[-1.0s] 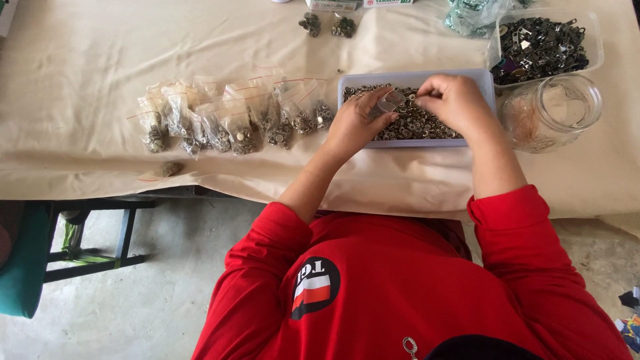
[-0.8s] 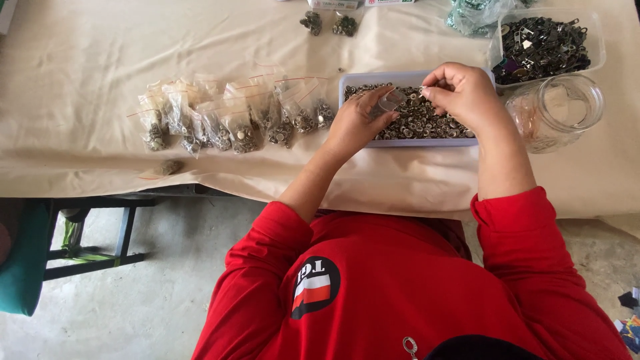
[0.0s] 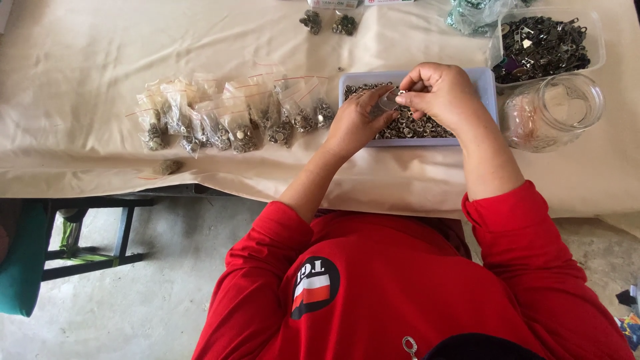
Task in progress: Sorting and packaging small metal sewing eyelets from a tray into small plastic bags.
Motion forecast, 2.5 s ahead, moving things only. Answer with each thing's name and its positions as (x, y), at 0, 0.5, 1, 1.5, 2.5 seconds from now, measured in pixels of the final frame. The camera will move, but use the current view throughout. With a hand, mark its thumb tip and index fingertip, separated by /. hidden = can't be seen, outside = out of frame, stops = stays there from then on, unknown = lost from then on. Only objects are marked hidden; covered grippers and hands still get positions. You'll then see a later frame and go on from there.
right hand: (397, 99)/(401, 92) (400, 98)/(402, 91) (413, 90)/(402, 91) (412, 92)/(400, 89) (416, 105)/(412, 102)

